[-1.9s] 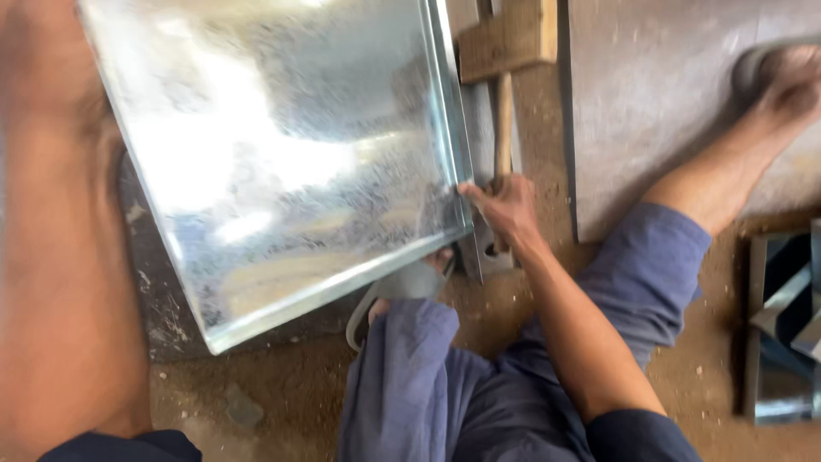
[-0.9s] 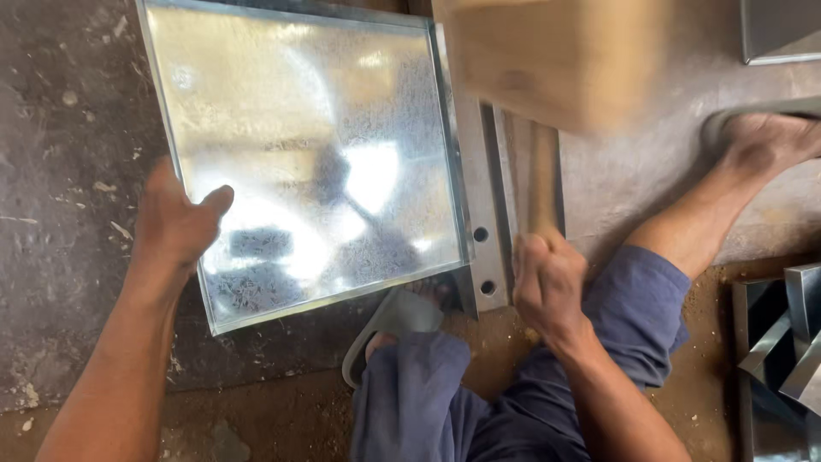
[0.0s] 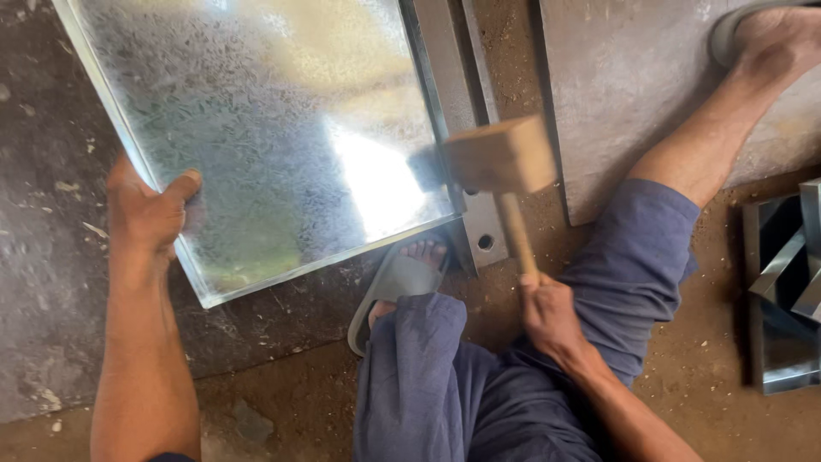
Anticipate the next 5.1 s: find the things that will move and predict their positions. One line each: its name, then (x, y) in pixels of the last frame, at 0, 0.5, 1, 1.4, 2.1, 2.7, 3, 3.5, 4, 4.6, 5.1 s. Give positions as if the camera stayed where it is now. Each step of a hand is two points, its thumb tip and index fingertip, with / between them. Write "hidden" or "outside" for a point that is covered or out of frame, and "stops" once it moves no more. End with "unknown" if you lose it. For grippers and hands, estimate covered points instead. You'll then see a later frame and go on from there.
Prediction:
square galvanized metal tray: (267, 113) (273, 127) (270, 108) (273, 123) (280, 125) (287, 127) (290, 131) (290, 133) (288, 130) (271, 118) (281, 119)
wooden mallet: (502, 169) (547, 214) (508, 206) (517, 128) (536, 8) outside outside outside outside (494, 93) (510, 154)
right hand: (534, 280)/(528, 299) (530, 304)/(523, 318) (527, 294)/(524, 313) (529, 248)/(521, 278) (524, 170)/(514, 207) (510, 100)/(497, 150) (499, 90)/(490, 137) (483, 72)/(488, 114) (483, 59)/(483, 112) (511, 216)/(512, 249) (525, 262)/(529, 291)

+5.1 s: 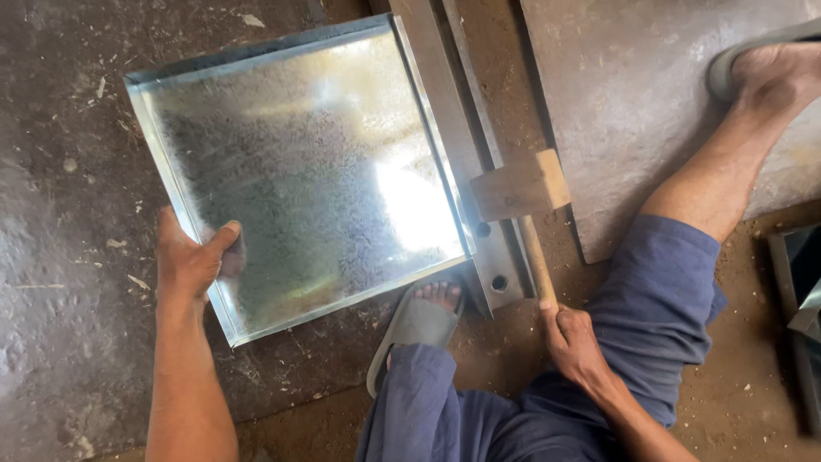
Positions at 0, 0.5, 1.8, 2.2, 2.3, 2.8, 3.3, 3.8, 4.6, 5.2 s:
square galvanized metal tray: (305, 177) (333, 169) (334, 175) (339, 171) (337, 172) (339, 191) (339, 203) stops
wooden mallet: (521, 198) (521, 196) (675, 248) (522, 240) (602, 225) (525, 185) (503, 131) (461, 40) (533, 4) (474, 94)
left hand: (233, 226)/(200, 205) (353, 181)/(336, 162) (445, 163)/(446, 159) (445, 163)/(448, 158) (445, 163)/(448, 158) (456, 169)/(456, 159) (457, 145)/(415, 107) (447, 143)/(416, 107) (448, 144)/(417, 107) (420, 144)/(394, 112)
right hand: (544, 303)/(550, 333) (534, 292)/(534, 315) (570, 336)/(556, 356) (554, 332)/(547, 361) (573, 331)/(553, 350) (540, 267)/(540, 301) (517, 213)/(516, 244) (509, 151)/(504, 176) (521, 127)/(512, 150) (518, 202)/(515, 228)

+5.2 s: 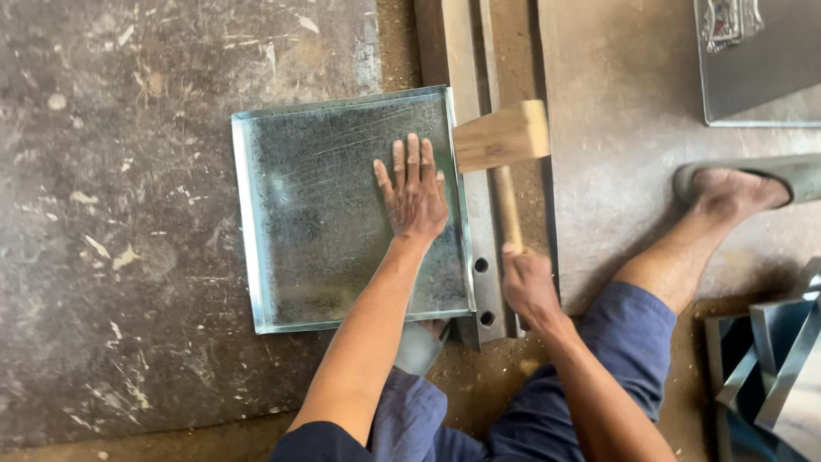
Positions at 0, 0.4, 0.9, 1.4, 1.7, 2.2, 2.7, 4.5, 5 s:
square galvanized metal tray: (353, 212) (352, 208) (351, 207) (353, 208) (351, 206) (352, 209) (353, 209) (374, 200) (379, 153)
wooden mallet: (502, 148) (549, 173) (673, 279) (588, 284) (576, 300) (565, 241) (584, 204) hidden hidden
left hand: (440, 178)/(423, 144) (440, 178)/(423, 143) (435, 182)/(421, 148) (432, 182)/(420, 149) (435, 182)/(422, 148) (440, 180)/(425, 144) (440, 179)/(424, 143) (466, 189)/(444, 142) (443, 223)/(495, 204)
right hand: (521, 249)/(512, 272) (537, 287)/(525, 314) (551, 349)/(536, 365) (555, 379)/(535, 398) (548, 386)/(529, 411) (552, 339)/(538, 354) (544, 294)/(532, 315) unknown

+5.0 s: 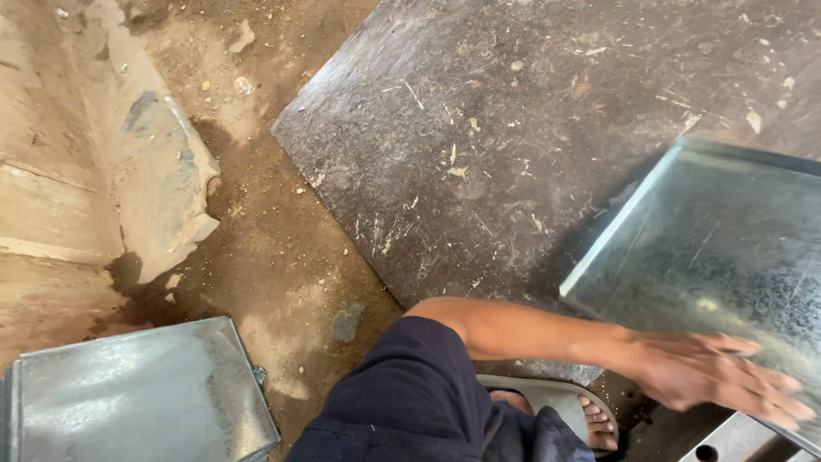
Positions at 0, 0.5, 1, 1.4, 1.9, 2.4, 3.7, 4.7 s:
square galvanized metal tray: (725, 276) (766, 306) (721, 306) (715, 300) (684, 284) (619, 254) (599, 258) (590, 246)
left hand: (717, 389)/outside (667, 405)/(678, 405) (604, 397)/(609, 401) (596, 335)/(606, 336) (616, 428)/(639, 426) (701, 456)/(722, 425) (674, 448)/(667, 450) (671, 439)/(676, 437)

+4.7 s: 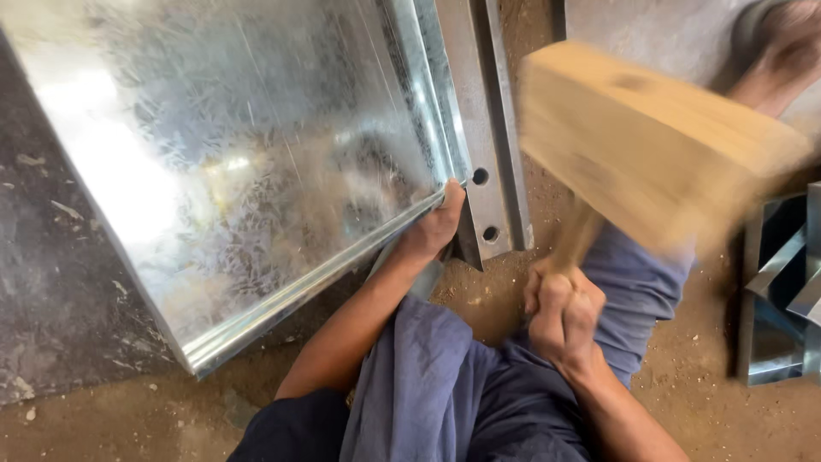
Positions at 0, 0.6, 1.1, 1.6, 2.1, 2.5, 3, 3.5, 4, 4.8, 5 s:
square galvanized metal tray: (250, 135) (245, 120) (250, 123) (336, 86) (293, 76) (303, 79) (299, 73) (303, 73) (300, 91) (266, 85) (265, 86)
wooden mallet: (641, 160) (523, 145) (593, 182) (498, 28) (498, 25) (505, 23) outside outside (582, 49) outside outside
left hand: (453, 186)/(454, 181) (446, 187)/(444, 186) (454, 185)/(450, 182) (421, 184)/(404, 151) outside outside outside outside outside outside outside
right hand: (547, 265)/(533, 288) (523, 259)/(518, 287) (537, 253)/(528, 278) (455, 160)/(466, 172) (445, 151)/(457, 164) (469, 142)/(481, 160) (510, 60)/(507, 98) (496, 63)/(497, 104) (532, 183)/(533, 215) (518, 87)/(513, 125) (546, 67)/(527, 111)

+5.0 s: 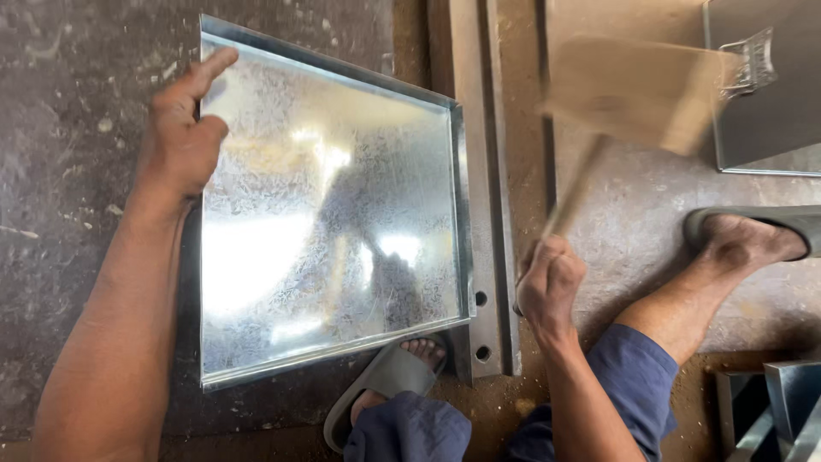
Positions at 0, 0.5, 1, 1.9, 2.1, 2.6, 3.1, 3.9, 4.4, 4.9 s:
wooden mallet: (629, 105) (502, 116) (510, 172) (669, 195) (549, 173) (645, 299) (522, 291) (529, 333) (514, 229) (499, 174)
left hand: (218, 127)/(238, 55) (219, 130)/(234, 58) (222, 115)/(169, 50) (247, 239)/(240, 216) (248, 230)/(242, 204) (251, 241)/(243, 229) (253, 234)/(244, 218) (251, 235)/(241, 221) (256, 232)/(244, 209) (255, 232)/(241, 207)
right hand: (543, 234)/(526, 262) (521, 214)/(513, 244) (494, 245)/(501, 276) (547, 295)/(529, 314) (536, 299)/(528, 321) (532, 373)/(524, 392) (518, 398)/(508, 416) (518, 425)/(508, 441) (515, 336)/(508, 370) (516, 275)/(509, 306)

